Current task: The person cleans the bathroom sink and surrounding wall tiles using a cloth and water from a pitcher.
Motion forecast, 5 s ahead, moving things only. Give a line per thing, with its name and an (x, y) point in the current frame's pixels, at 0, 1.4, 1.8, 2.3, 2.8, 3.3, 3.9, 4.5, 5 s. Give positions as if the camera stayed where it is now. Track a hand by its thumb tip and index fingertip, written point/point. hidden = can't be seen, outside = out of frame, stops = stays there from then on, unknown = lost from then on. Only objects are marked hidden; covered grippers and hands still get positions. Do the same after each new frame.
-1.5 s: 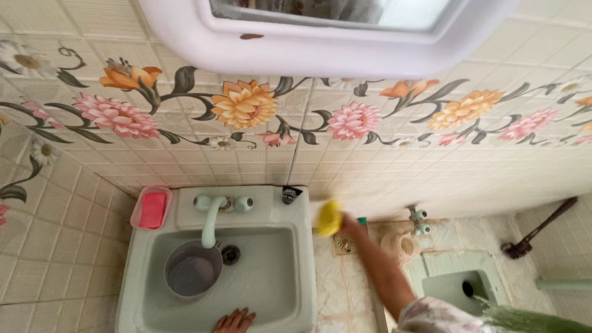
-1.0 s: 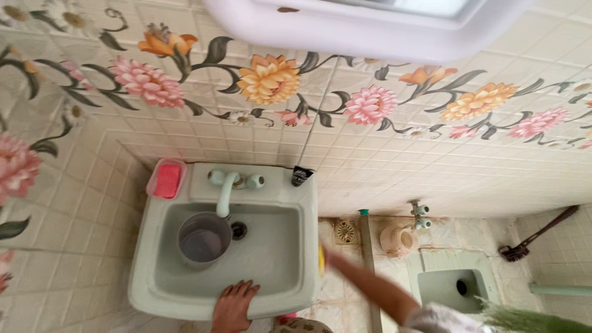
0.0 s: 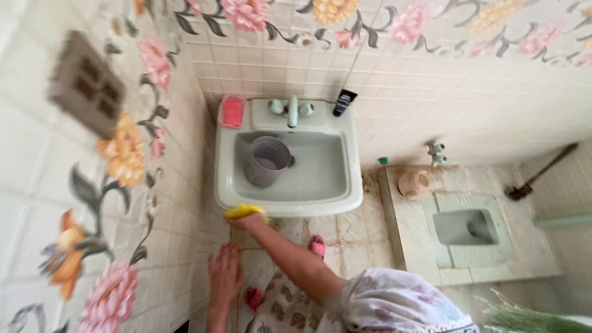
yellow cloth: (244, 212) (211, 185) (199, 163) (292, 210) (248, 206) (336, 217) (236, 211) (321, 206) (346, 145)
left hand: (240, 265)/(236, 243) (222, 250)/(214, 231) (208, 246)/(195, 228) (236, 254)/(233, 237) (213, 284)/(214, 268) (216, 294)/(221, 280) (230, 260)/(229, 243) (262, 214)/(250, 195) (247, 191)/(217, 181)
right hand: (257, 210)/(245, 202) (210, 193)/(208, 172) (196, 172)/(199, 152) (301, 226)/(294, 202) (248, 222)/(251, 196) (335, 233)/(328, 206) (248, 224)/(240, 203) (326, 217)/(328, 194) (339, 144)/(362, 134)

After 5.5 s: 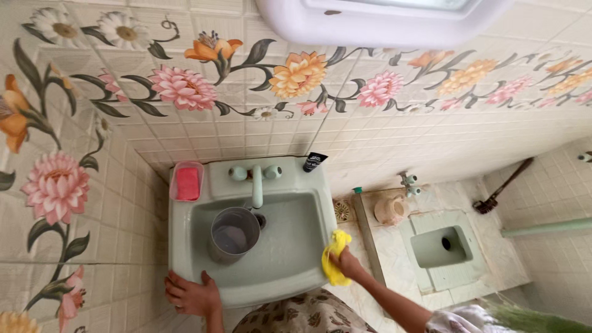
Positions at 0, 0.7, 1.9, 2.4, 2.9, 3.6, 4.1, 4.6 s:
yellow cloth: (335, 256) (260, 266) (153, 287) (153, 296) (177, 303) (174, 296) (317, 286) (194, 293)
left hand: (204, 273)/(169, 273) (188, 296)/(172, 293) (180, 330)/(151, 320) outside/(156, 322) outside/(173, 325) outside outside/(172, 324) outside
right hand: (325, 249)/(332, 238) (259, 268)/(260, 256) (153, 291)/(147, 284) (158, 312)/(143, 305) (191, 325)/(169, 316) (183, 331)/(155, 306) (316, 305)/(301, 287) (202, 318)/(184, 299)

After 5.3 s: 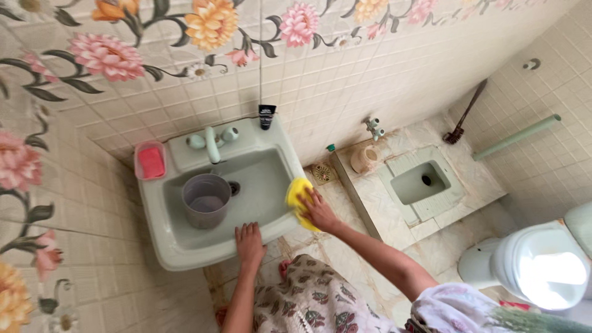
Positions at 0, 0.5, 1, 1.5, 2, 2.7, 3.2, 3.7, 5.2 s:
yellow cloth: (300, 200) (291, 159) (303, 192) (304, 207) (277, 164) (255, 199) (262, 185) (199, 213) (226, 234)
grey plastic pitcher mug: (206, 200) (206, 200) (206, 200) (206, 200) (206, 200) (206, 200) (197, 201) (111, 235) (169, 209)
left hand: (262, 246)/(253, 224) (273, 243)/(268, 217) (270, 240)/(265, 215) (270, 237)/(265, 211) (273, 241)/(264, 217) (238, 258)/(184, 245) (202, 214)/(204, 213) (127, 256)/(123, 251) (171, 231)/(174, 226)
right hand: (301, 215)/(300, 194) (281, 159)/(298, 140) (294, 194)/(309, 173) (300, 199)/(308, 192) (275, 180)/(263, 165) (248, 214)/(244, 200) (255, 197)/(249, 180) (197, 223)/(188, 199) (225, 238)/(216, 226)

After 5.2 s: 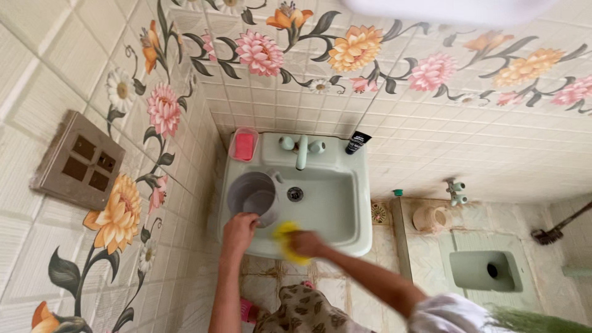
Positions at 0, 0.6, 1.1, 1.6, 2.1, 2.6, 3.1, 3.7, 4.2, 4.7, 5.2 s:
yellow cloth: (290, 241) (307, 240) (329, 213) (275, 145) (273, 146) (275, 150) (340, 186) (365, 183) (339, 155) (343, 158) (366, 155)
grey plastic pitcher mug: (253, 198) (280, 203) (282, 198) (279, 201) (278, 205) (279, 199) (286, 198) (284, 192) stops
black face wash tube: (357, 142) (357, 142) (357, 142) (357, 142) (357, 142) (357, 142) (357, 142) (361, 148) (357, 115) (351, 122) (353, 129)
left hand: (255, 220)/(258, 217) (276, 225)/(281, 219) (271, 220)/(274, 221) (276, 223)/(277, 222) (275, 225)/(276, 224) (279, 223)/(279, 217) (293, 219)/(287, 209) (362, 140)/(365, 138) (356, 109)/(355, 107) (349, 118)/(348, 116) (350, 123)/(352, 118)
right hand: (288, 245)/(284, 229) (308, 241)/(296, 232) (323, 210)/(314, 204) (268, 150)/(268, 136) (263, 147)/(265, 136) (264, 153)/(263, 144) (340, 188)/(329, 172) (358, 188)/(353, 173) (323, 158)/(326, 148) (332, 160)/(330, 150) (353, 153)/(358, 144)

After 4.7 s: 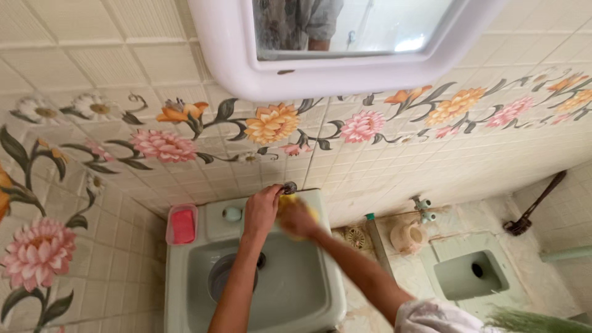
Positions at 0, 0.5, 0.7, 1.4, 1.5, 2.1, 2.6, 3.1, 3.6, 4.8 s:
yellow cloth: (295, 216) (319, 207) (301, 222) (324, 212) (325, 223) (332, 271) (329, 256) (306, 294) (278, 274) (285, 244)
grey plastic pitcher mug: (225, 277) (225, 277) (225, 277) (225, 277) (225, 277) (225, 277) (225, 277) (225, 277) (243, 278) (213, 317)
black face wash tube: (289, 188) (292, 196) (297, 194) (312, 202) (313, 200) (308, 199) stops
left hand: (281, 191)/(281, 186) (284, 195)/(286, 188) (291, 197)/(291, 193) (302, 200)/(308, 192) (303, 199)/(307, 192) (300, 235)/(296, 221) (297, 287)/(297, 273) (229, 327)/(214, 305) (236, 308)/(216, 294) outside/(182, 320)
right hand: (283, 222)/(281, 209) (305, 208)/(309, 196) (296, 222)/(297, 209) (322, 204)/(327, 191) (324, 211)/(329, 199) (323, 260)/(333, 239) (318, 261)/(315, 239) (294, 307)/(290, 288) (265, 278)/(269, 253) (293, 255)/(271, 241)

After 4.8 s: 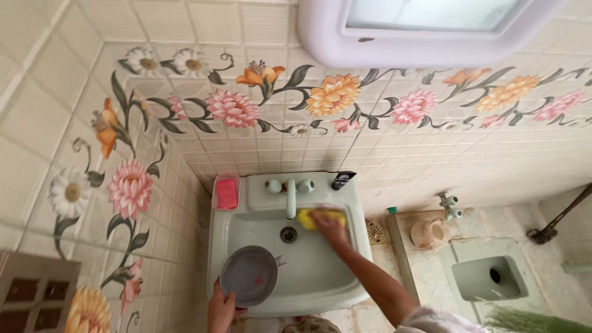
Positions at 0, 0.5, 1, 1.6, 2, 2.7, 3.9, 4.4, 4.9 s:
yellow cloth: (319, 218) (253, 236) (308, 283) (350, 295) (264, 300) (303, 290) (376, 279) (361, 196) (368, 276)
grey plastic pitcher mug: (249, 276) (240, 271) (271, 239) (276, 237) stops
left hand: (231, 289)/(222, 275) (224, 289)/(214, 272) (259, 251)/(252, 240) (234, 294)/(226, 278) (195, 328)/(193, 312) (230, 289)/(204, 285) (241, 272)/(210, 281) (238, 280)/(209, 289) (233, 285)/(200, 293)
right hand: (326, 230)/(306, 214) (260, 269)/(254, 246) (305, 298)/(310, 278) (348, 323)/(328, 298) (269, 321)/(244, 309) (295, 312)/(295, 289) (366, 269)/(387, 250) (358, 187)/(367, 170) (358, 272)/(377, 252)

